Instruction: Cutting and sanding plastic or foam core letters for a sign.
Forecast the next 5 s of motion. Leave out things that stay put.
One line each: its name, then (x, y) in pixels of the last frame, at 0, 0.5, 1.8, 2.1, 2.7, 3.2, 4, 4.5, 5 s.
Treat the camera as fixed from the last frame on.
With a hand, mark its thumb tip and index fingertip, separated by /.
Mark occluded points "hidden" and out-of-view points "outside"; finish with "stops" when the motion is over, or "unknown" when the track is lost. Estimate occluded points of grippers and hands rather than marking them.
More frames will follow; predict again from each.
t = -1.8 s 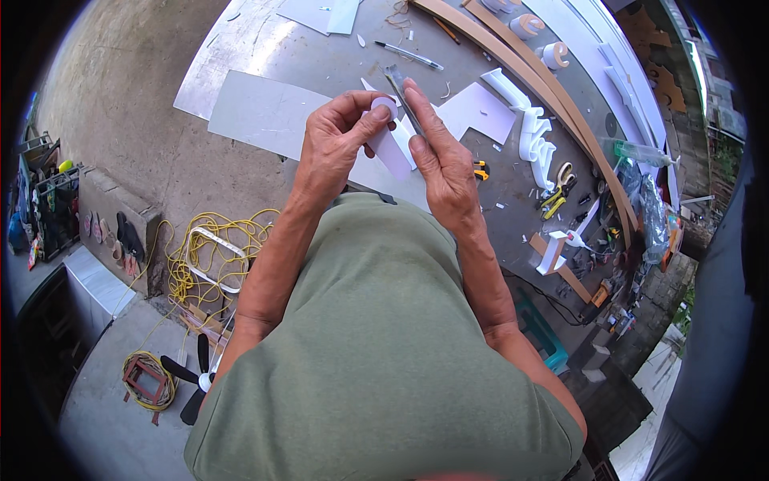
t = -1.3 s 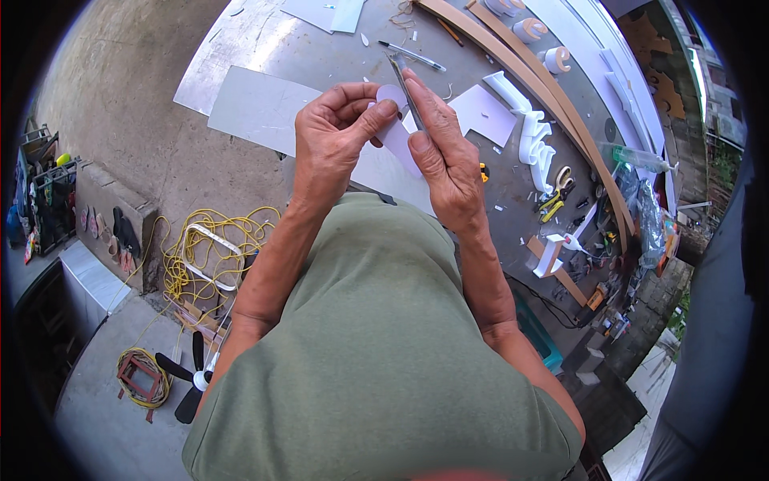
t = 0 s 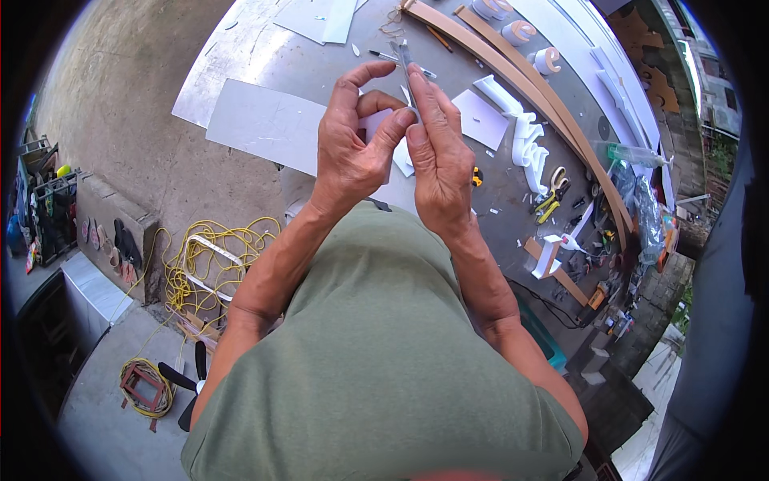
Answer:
white foam letter cutout: (376, 127) (377, 133) (383, 134) (392, 143) (385, 157) (384, 170) (386, 173) (393, 162) (398, 177)
dark folded sandpaper: (408, 82) (411, 92) (410, 97) (422, 97) (392, 127) (422, 141) (428, 150) (407, 129) (425, 120)
left hand: (408, 116)/(383, 71) (409, 124)/(383, 66) (379, 102)/(376, 76) (377, 113)/(380, 96) (373, 125)/(379, 116) (378, 131)/(386, 125) (382, 129)/(392, 127) (384, 129)/(390, 132) (393, 129)/(400, 132)
right hand: (412, 129)/(419, 77) (409, 150)/(421, 97) (413, 140)/(421, 91) (430, 133)/(428, 93) (395, 160)/(398, 116) (406, 152)/(404, 134) (409, 154)/(420, 156) (391, 133)/(408, 144) (412, 124)/(407, 126)

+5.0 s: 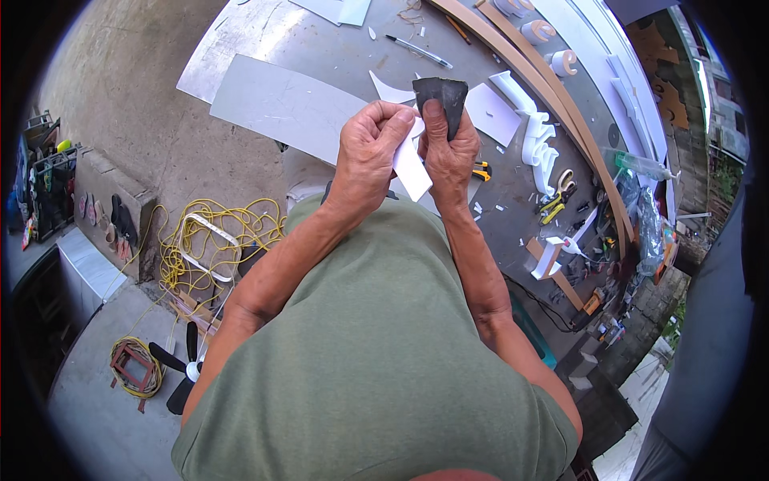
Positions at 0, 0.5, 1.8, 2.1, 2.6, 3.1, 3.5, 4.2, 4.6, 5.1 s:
white foam letter cutout: (410, 160) (403, 146) (401, 145) (392, 146) (395, 142) (391, 149) (392, 147) (388, 139) (392, 142) (398, 151)
dark folded sandpaper: (441, 103) (422, 115) (422, 102) (424, 109) (428, 99) (416, 107) (416, 99) (410, 105) (414, 96) (447, 73)
left hand: (407, 110)/(414, 114) (394, 100)/(401, 103) (390, 94)/(400, 96) (389, 86)/(400, 88) (390, 85)/(403, 90) (392, 86)/(401, 88) (389, 78)/(400, 82) (384, 78)/(395, 83) (385, 78)/(395, 83) (399, 89)/(404, 100)
right hand: (428, 106)/(421, 108) (405, 112)/(415, 125) (415, 105)/(404, 109) (410, 113)/(399, 131) (426, 103)/(409, 111) (402, 105)/(397, 105) (403, 99)/(391, 101) (399, 102)/(386, 108) (403, 97)/(388, 99) (435, 76)/(427, 103)

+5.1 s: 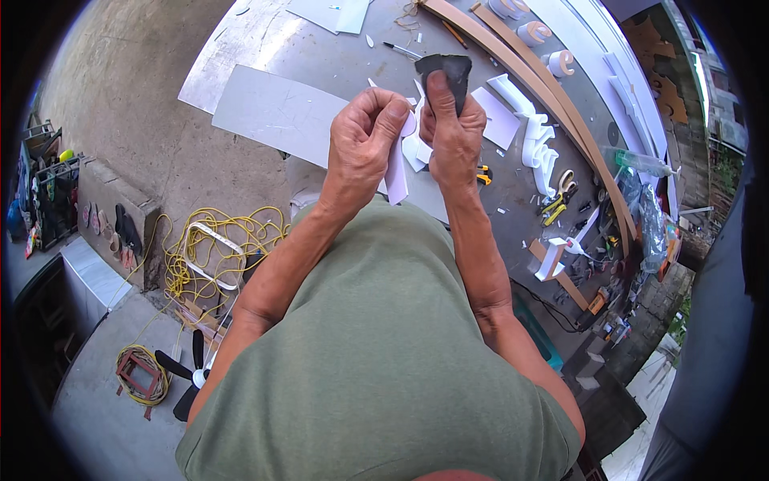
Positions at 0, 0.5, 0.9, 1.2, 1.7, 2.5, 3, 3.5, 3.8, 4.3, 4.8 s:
white foam letter cutout: (398, 159) (387, 148) (394, 157) (390, 152) (376, 147) (370, 146) (371, 148) (373, 153) (369, 151) stops
dark folded sandpaper: (445, 81) (426, 99) (424, 96) (419, 102) (417, 114) (430, 135) (403, 123) (388, 115) (400, 134) (410, 139) (368, 123)
left hand: (397, 98)/(403, 108) (384, 88)/(390, 95) (398, 103)/(397, 108) (387, 96)/(387, 102) (374, 90)/(382, 95) (367, 80)/(384, 88) (373, 88)/(384, 88) (376, 91)/(382, 80) (371, 88)/(375, 74) (366, 85)/(374, 71) (362, 84)/(367, 71)
right hand: (433, 84)/(425, 111) (416, 101)/(402, 124) (414, 102)/(395, 103) (402, 105)/(398, 108) (399, 116)/(397, 117) (405, 150)/(418, 133) (393, 149)/(399, 133) (386, 139)/(396, 140) (397, 148)/(403, 146) (397, 152)/(402, 143) (380, 150)/(377, 133)

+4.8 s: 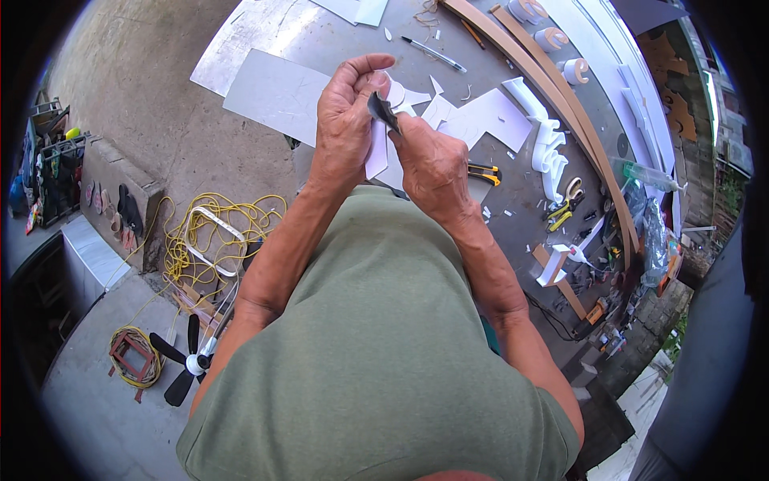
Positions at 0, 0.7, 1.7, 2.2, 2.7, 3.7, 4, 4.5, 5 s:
white foam letter cutout: (377, 141) (373, 156) (364, 149) (368, 124) (393, 108) (403, 122) (397, 119) (391, 109) (396, 97)
dark folded sandpaper: (384, 113) (378, 139) (375, 143) (453, 127) (458, 99) (419, 103) (417, 107) (440, 102) (436, 80)
left hand: (382, 73)/(387, 61) (385, 80)/(389, 65) (376, 73)/(380, 57) (372, 68)/(375, 47) (401, 96)/(397, 77) (420, 138)/(414, 137) (417, 132)/(410, 134) (404, 116)/(403, 116) (410, 97)/(410, 100)
right hand: (394, 142)/(393, 124) (397, 152)/(391, 141) (375, 163)/(378, 148) (432, 141)/(423, 140) (425, 101)/(427, 95) (422, 140)/(432, 94) (425, 139)/(431, 97) (438, 131)/(445, 89) (418, 123)/(441, 77)

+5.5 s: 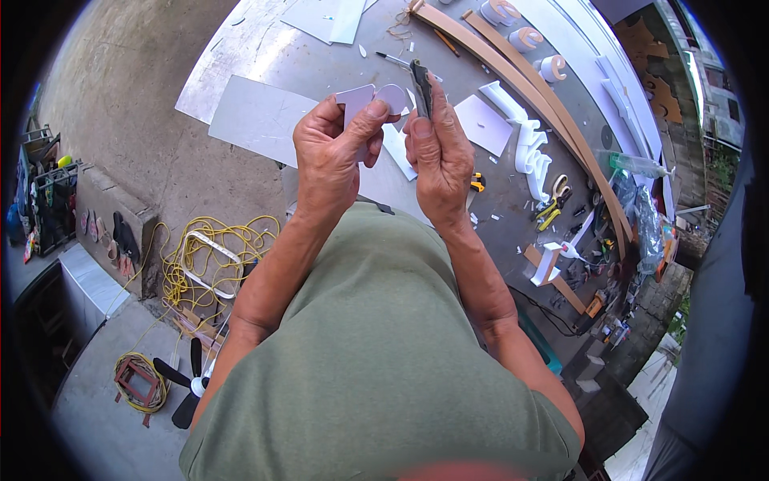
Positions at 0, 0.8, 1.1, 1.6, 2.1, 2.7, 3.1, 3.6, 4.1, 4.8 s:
white foam letter cutout: (362, 103) (394, 122) (389, 102) (370, 99) (367, 88) (370, 92) (362, 105) (347, 92) (362, 96) (364, 120)
dark folded sandpaper: (422, 93) (437, 103) (447, 103) (430, 126) (414, 116) (401, 120) (395, 135) (419, 131) (400, 117) (437, 129)
left hand: (380, 105)/(382, 106) (413, 135)/(408, 125) (394, 123)/(394, 104) (375, 107)/(380, 104) (376, 99)/(380, 113) (378, 103)/(379, 114) (369, 115)/(371, 124) (347, 98)/(353, 107) (367, 115)/(372, 112) (388, 134)/(380, 118)
right hand: (418, 122)/(430, 78) (424, 128)/(428, 87) (421, 120)/(426, 97) (417, 135)/(422, 115) (403, 129)/(407, 117) (399, 138)/(404, 125) (392, 148)/(394, 136) (406, 146)/(414, 118) (395, 143)/(400, 107) (437, 152)/(441, 104)

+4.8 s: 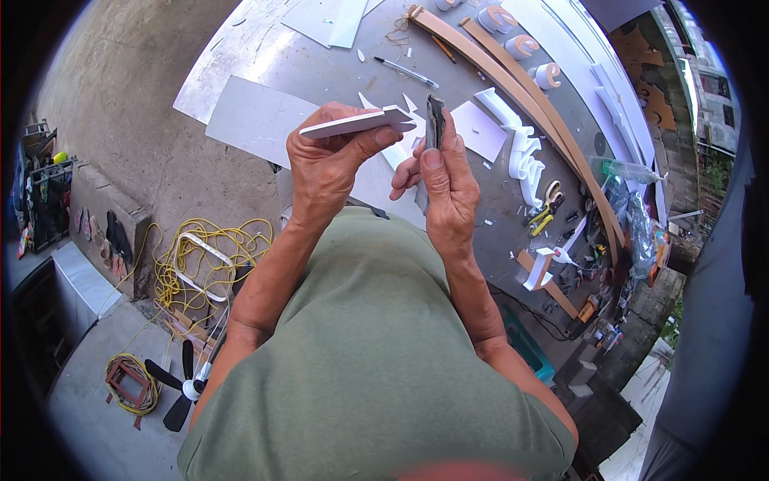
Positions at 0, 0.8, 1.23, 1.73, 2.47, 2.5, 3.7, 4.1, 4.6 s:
white foam letter cutout: (363, 121) (368, 131) (369, 123) (369, 108) (373, 115) (372, 112) (370, 103) (363, 100) (378, 109)
dark folded sandpaper: (434, 132) (424, 155) (414, 168) (422, 132) (402, 132) (405, 122) (402, 124) (407, 127) (406, 130)
left hand: (386, 136)/(378, 120) (390, 144)/(389, 125) (386, 140)/(382, 124) (369, 122)/(376, 120) (379, 125)/(383, 130) (380, 125)/(384, 130) (373, 118)/(376, 132) (366, 112)/(370, 121) (368, 122)/(380, 124)
right hand: (434, 154)/(439, 108) (436, 133)/(418, 149) (415, 139)/(407, 156) (435, 125)/(418, 142) (412, 123)/(408, 150) (416, 118)/(410, 146) (399, 132)/(400, 146) (413, 139)/(410, 152) (398, 131)/(401, 141)

